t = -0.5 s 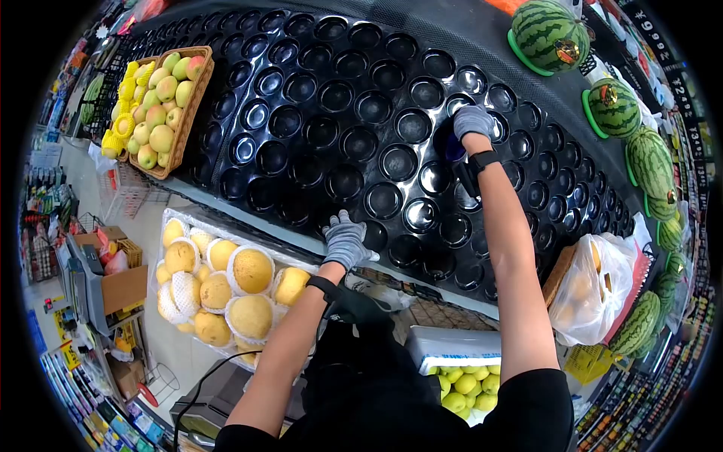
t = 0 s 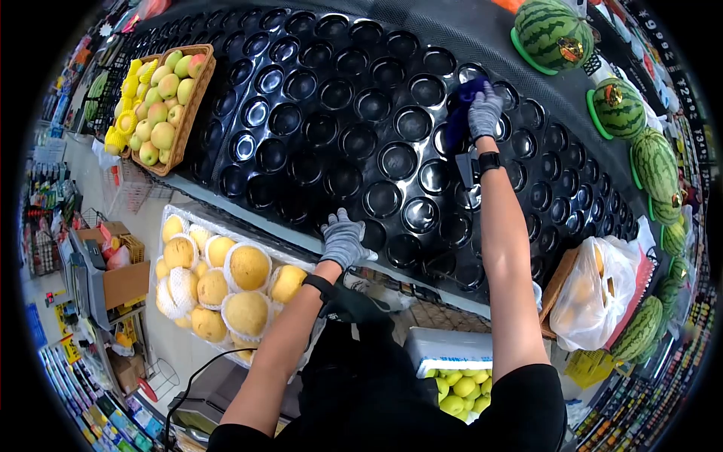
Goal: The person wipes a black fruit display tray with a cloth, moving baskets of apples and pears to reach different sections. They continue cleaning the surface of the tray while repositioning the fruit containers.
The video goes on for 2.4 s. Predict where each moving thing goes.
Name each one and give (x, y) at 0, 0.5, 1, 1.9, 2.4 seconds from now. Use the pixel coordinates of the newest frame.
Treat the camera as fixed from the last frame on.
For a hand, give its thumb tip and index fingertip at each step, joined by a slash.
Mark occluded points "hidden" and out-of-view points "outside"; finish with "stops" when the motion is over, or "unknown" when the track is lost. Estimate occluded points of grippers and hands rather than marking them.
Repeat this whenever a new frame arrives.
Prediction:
dark blue cloth: (462, 107) (471, 80) (465, 68) (451, 105) (459, 116)
right hand: (478, 90)/(483, 83) (477, 79)/(473, 67) (470, 69)/(473, 61) (459, 115)/(453, 101) (473, 126)/(467, 110)

